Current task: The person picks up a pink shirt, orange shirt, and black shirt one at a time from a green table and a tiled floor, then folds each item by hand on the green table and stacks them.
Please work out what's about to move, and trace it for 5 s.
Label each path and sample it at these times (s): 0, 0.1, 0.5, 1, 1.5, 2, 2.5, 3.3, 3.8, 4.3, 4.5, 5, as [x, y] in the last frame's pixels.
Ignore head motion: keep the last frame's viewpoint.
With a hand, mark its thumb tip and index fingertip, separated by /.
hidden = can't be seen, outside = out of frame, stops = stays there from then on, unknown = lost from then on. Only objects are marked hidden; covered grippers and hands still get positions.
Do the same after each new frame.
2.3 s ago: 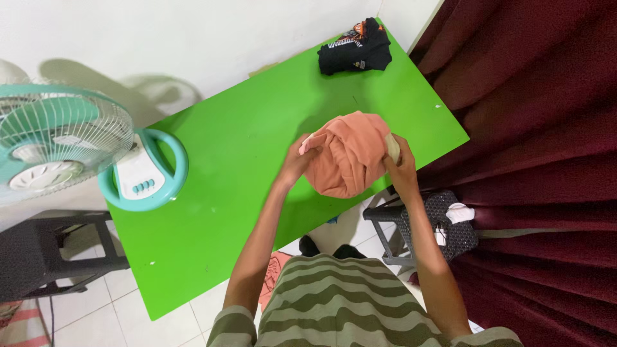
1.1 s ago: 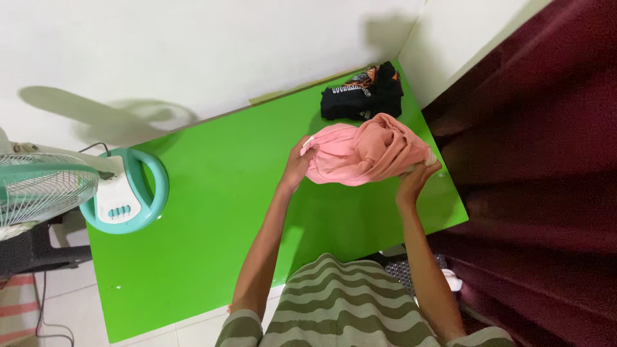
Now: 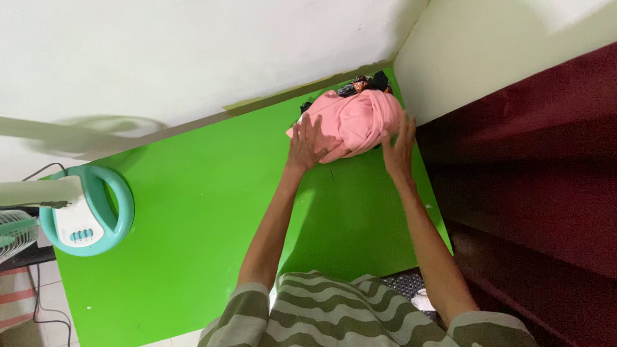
light pink shirt: [349, 123] [348, 124] [345, 123] [346, 116] [348, 125] [335, 135] stops
left hand: [330, 150]/[317, 117] [337, 146]/[322, 115] [329, 147]/[322, 111] [334, 136]/[323, 104] [307, 157]/[297, 129] [246, 213]/[234, 197] [165, 309]/[153, 300] outside outside outside outside outside
right hand: [384, 132]/[407, 113] [373, 125]/[392, 103] [356, 123]/[367, 102] [354, 121]/[366, 101] [359, 125]/[368, 105] [318, 166]/[316, 163] [234, 224]/[233, 220] [171, 318]/[169, 312] outside outside outside outside

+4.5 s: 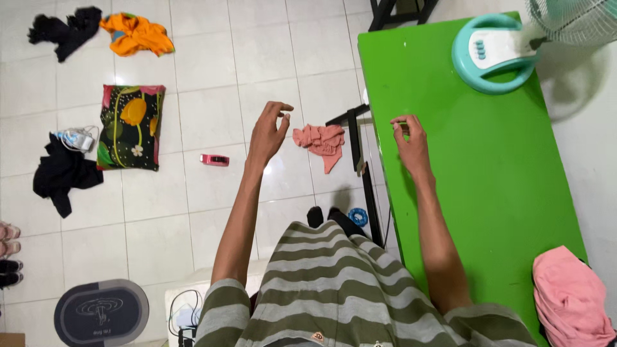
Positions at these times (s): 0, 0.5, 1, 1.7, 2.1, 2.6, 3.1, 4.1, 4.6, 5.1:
salmon pink shirt: [321, 144] [321, 144] [321, 144] [321, 144] [321, 144] [321, 144] [321, 144] [315, 117] [310, 108] [286, 87]
left hand: [288, 116]/[290, 109] [286, 125]/[287, 118] [276, 127]/[279, 121] [236, 92]/[235, 74] [225, 79]/[230, 71] [229, 80]/[234, 76] [232, 78]/[238, 73] [276, 129]/[278, 124] [271, 124]/[273, 116] [274, 126]/[279, 92]
right hand: [394, 126]/[392, 124] [401, 125]/[398, 124] [396, 130]/[392, 130] [390, 127]/[395, 119] [368, 132]/[375, 124] [348, 124]/[353, 117] [332, 123]/[335, 118] [316, 123]/[319, 122] [313, 117]/[313, 118] [291, 98]/[294, 95]

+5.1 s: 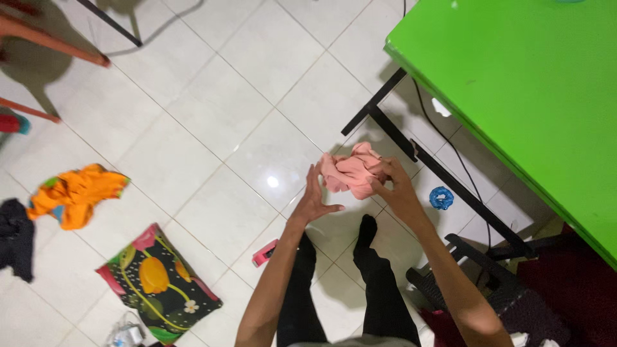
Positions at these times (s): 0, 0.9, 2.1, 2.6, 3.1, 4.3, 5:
salmon pink shirt: [353, 171] [490, 167] [521, 192] [532, 180] [581, 205] outside outside
left hand: [344, 210]/[318, 163] [467, 124]/[479, 94] [534, 174]/[493, 134] [538, 169]/[535, 128] [571, 183]/[597, 133] outside outside
right hand: [370, 181]/[370, 173] [565, 218]/[556, 209] outside outside outside outside outside

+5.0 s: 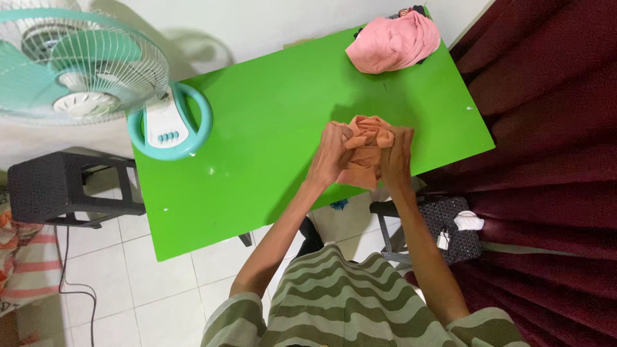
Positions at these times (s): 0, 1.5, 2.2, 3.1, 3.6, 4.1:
salmon pink shirt: [364, 149] [424, 52] [398, 45] [394, 66] [397, 61] [397, 58]
left hand: [351, 150]/[352, 133] [405, 42]/[399, 24] [388, 67]/[381, 61] [375, 86]/[380, 59] [386, 98]/[382, 61] [367, 91]/[362, 77]
right hand: [382, 138]/[387, 128] [490, 17]/[484, 20] [436, 18]/outside [403, 79]/[426, 45] [425, 76]/[429, 46] [412, 65]/[408, 56]

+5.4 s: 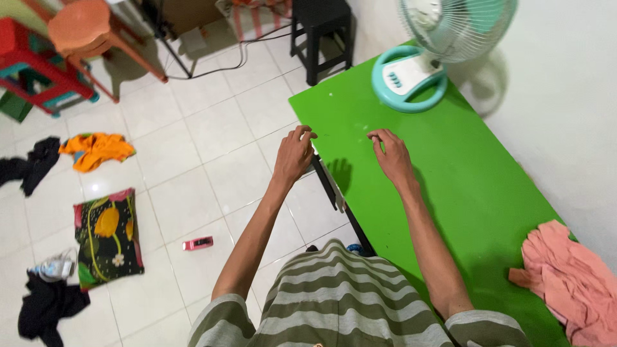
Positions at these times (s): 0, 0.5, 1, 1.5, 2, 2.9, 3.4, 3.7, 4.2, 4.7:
left hand: [309, 146]/[314, 137] [239, 163]/[240, 159] [178, 206]/[179, 202] [164, 205]/[163, 201] [162, 188]/[157, 185] [97, 188]/[94, 187] [70, 183]/[64, 183] [52, 182]/[46, 181] [28, 175]/[25, 174] outside
right hand: [374, 138]/[371, 135] [299, 146]/[295, 144] [218, 171]/[213, 170] [197, 146]/[194, 147] [179, 117]/[176, 120] [120, 110]/[116, 111] [97, 102]/[89, 100] [75, 99]/[71, 101] [52, 93]/[52, 96] [24, 70]/[24, 73]

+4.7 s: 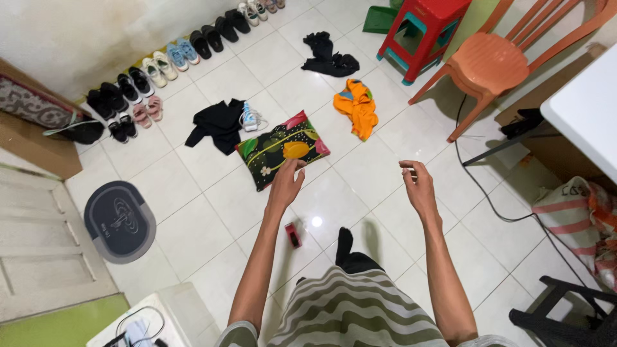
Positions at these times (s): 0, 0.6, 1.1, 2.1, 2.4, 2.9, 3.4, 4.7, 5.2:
orange shirt with blue and green patches: [357, 108] [357, 108] [357, 108] [357, 108] [357, 108] [357, 108] [357, 108] [357, 108] [343, 34]
left hand: [303, 171]/[303, 164] [322, 114]/[320, 109] [331, 79]/[329, 75] [330, 11]/[330, 8] [327, 6]/[327, 3] outside outside [340, 49]/[348, 27] [338, 35]/[344, 30]
right hand: [404, 169]/[400, 163] [418, 116]/[416, 110] [415, 75]/[416, 66] [405, 18]/[407, 10] [407, 10]/[409, 2] [406, 3]/outside [397, 8]/outside [366, 49]/[370, 42] [360, 44]/[363, 38]

